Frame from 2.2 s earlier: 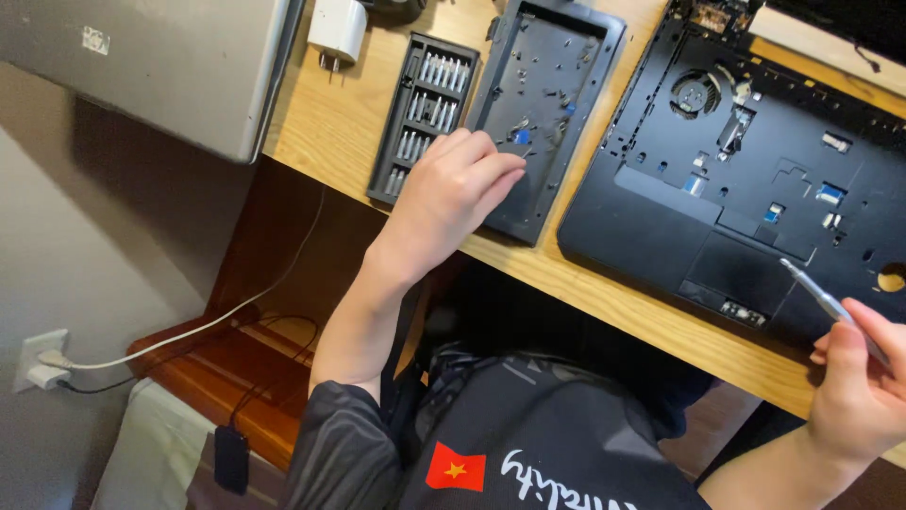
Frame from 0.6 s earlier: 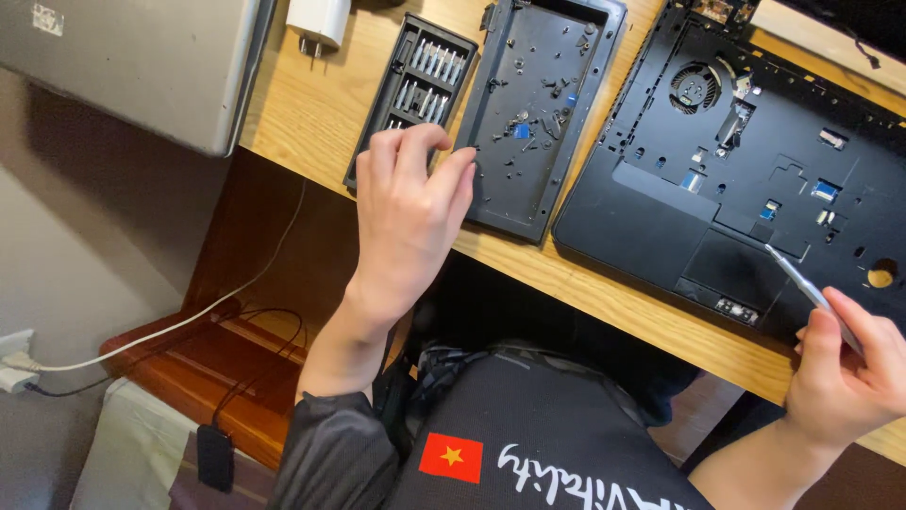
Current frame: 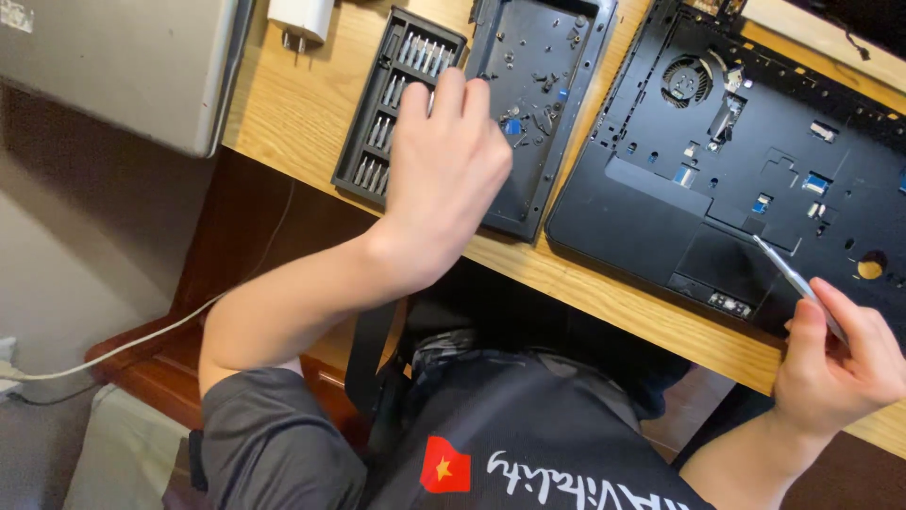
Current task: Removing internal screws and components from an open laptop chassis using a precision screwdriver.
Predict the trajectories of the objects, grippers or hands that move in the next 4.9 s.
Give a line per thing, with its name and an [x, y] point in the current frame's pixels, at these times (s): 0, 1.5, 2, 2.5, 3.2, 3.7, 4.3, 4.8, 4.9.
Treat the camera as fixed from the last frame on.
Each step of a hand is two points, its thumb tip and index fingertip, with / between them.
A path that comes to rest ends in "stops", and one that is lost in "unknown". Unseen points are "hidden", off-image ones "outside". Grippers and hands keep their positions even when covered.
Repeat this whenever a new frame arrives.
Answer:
silver precision screwdriver: [800, 285] [696, 304] [693, 294] [693, 285] [730, 248] [732, 147] [712, 135] [704, 135] [702, 135]
tiny dark screw: hidden [635, 259] [637, 252] [634, 241] [668, 205] [678, 132] [660, 123] stops
left hand: [467, 148]/[465, 141] [625, 247]/[629, 263] [620, 251]/[632, 250] [621, 255]/[634, 249] [644, 279]/[654, 260] [659, 245]/[649, 188] stops
right hand: [808, 313]/[815, 292] [710, 316]/[733, 303] [711, 303]/[731, 299] [709, 298]/[730, 291] [746, 260]/[771, 247] [751, 167]/[754, 138] [733, 156]/[735, 130] [728, 156]/[729, 127] [727, 156]/[727, 127]

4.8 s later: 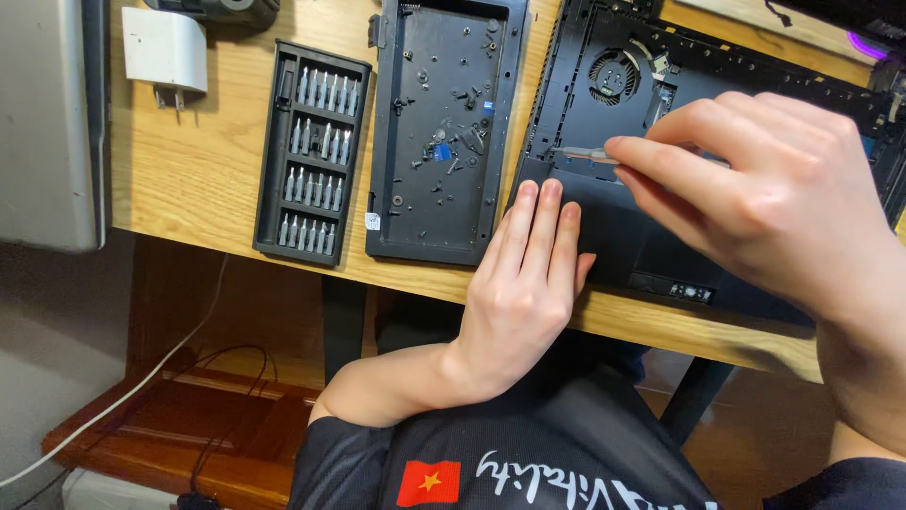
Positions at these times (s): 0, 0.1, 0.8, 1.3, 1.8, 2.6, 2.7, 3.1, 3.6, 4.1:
silver precision screwdriver: [600, 156] [599, 156] [569, 150] hidden hidden [571, 153] [573, 152] [581, 147] hidden hidden
right hand: [629, 174]/[623, 147] [628, 174]/[622, 146] [616, 181]/[612, 150] [605, 159]/[671, 137] [593, 155]/[656, 130] [577, 157]/[642, 135] [574, 154]/[661, 139] [602, 152]/[629, 126] [581, 163]/[641, 149] [601, 170]/[620, 149]

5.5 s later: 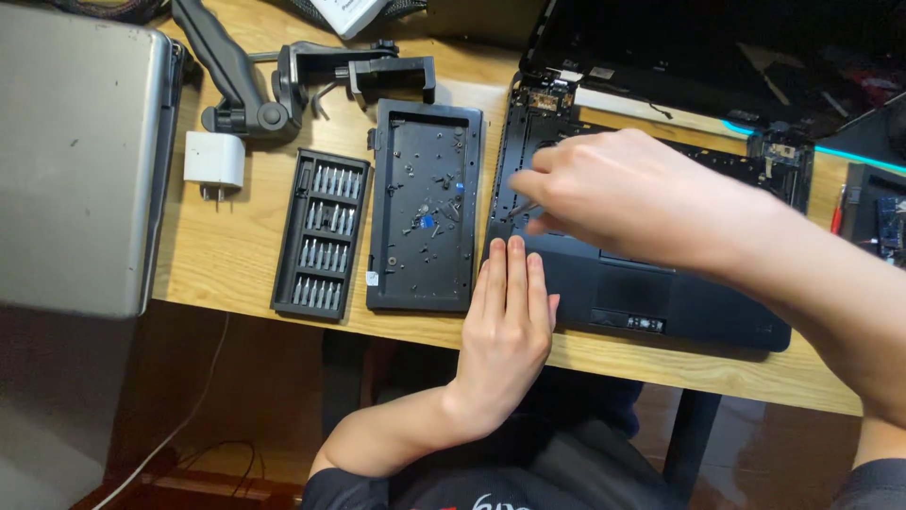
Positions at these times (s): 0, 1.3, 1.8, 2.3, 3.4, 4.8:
left hand: [551, 294]/[527, 253] [556, 293]/[530, 253] [555, 292]/[528, 250] [557, 293]/[530, 247] [561, 295]/[534, 251] [509, 229]/[516, 221]
right hand: [530, 226]/[554, 200] [587, 194]/[582, 185] [543, 214]/[594, 198] [538, 213]/[591, 197] [544, 222]/[568, 198] [537, 228]/[533, 203]

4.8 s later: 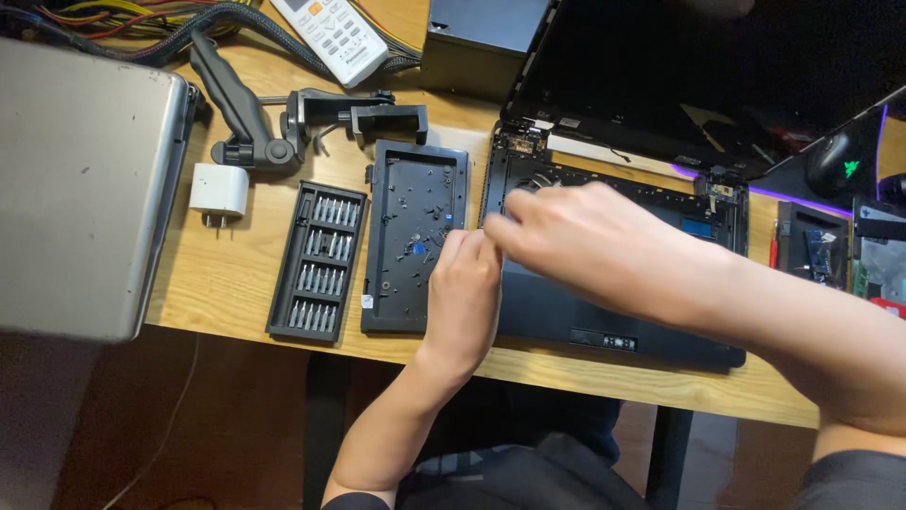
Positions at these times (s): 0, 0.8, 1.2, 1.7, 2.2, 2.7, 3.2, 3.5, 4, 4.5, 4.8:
left hand: [490, 261]/[497, 253] [544, 310]/[507, 273] [543, 308]/[507, 272] stops
right hand: [519, 256]/[515, 234] [524, 248]/[536, 235] [517, 250]/[530, 224] [517, 239]/[550, 224] [516, 245]/[542, 233] [516, 247]/[529, 233] [510, 246]/[550, 235] [508, 243]/[554, 235] [536, 240]/[544, 232] [521, 250]/[561, 234] [532, 247]/[538, 232]

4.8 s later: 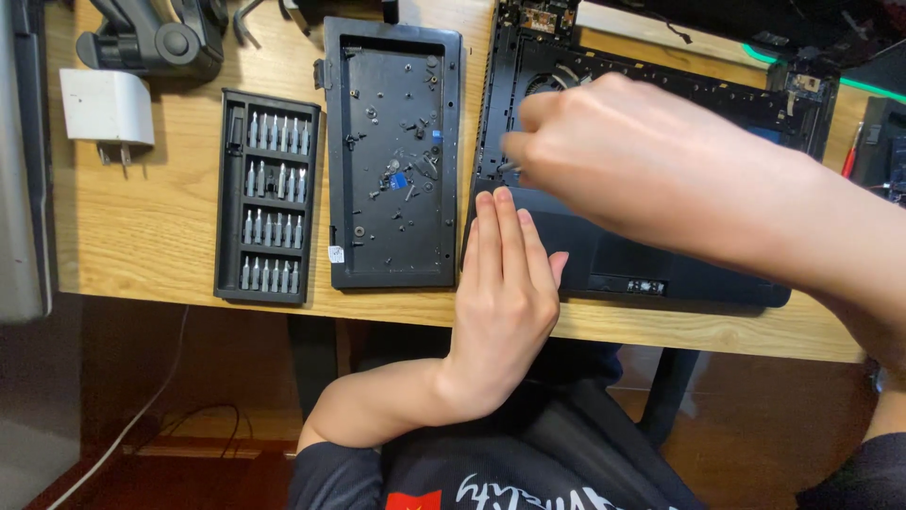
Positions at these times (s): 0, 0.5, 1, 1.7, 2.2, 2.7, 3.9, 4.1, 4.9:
silver precision screwdriver: [510, 166] [504, 163] [497, 169] [509, 168] [499, 169] [506, 166] [505, 167] [532, 150] [625, 229]
left hand: [557, 251]/[514, 210] [552, 251]/[513, 208] [551, 251]/[513, 209] [552, 255]/[512, 211] [551, 250]/[512, 208] [552, 253]/[514, 211] [550, 253]/[513, 211] [550, 258]/[517, 212] [569, 286]/[564, 213]
right hand: [552, 181]/[561, 159] [553, 170]/[567, 160] [512, 168]/[563, 163] [557, 182]/[566, 168] [526, 175]/[588, 159] [571, 167]/[580, 154] [571, 175]/[573, 162] [579, 158]/[582, 132] [634, 252]/[635, 221]

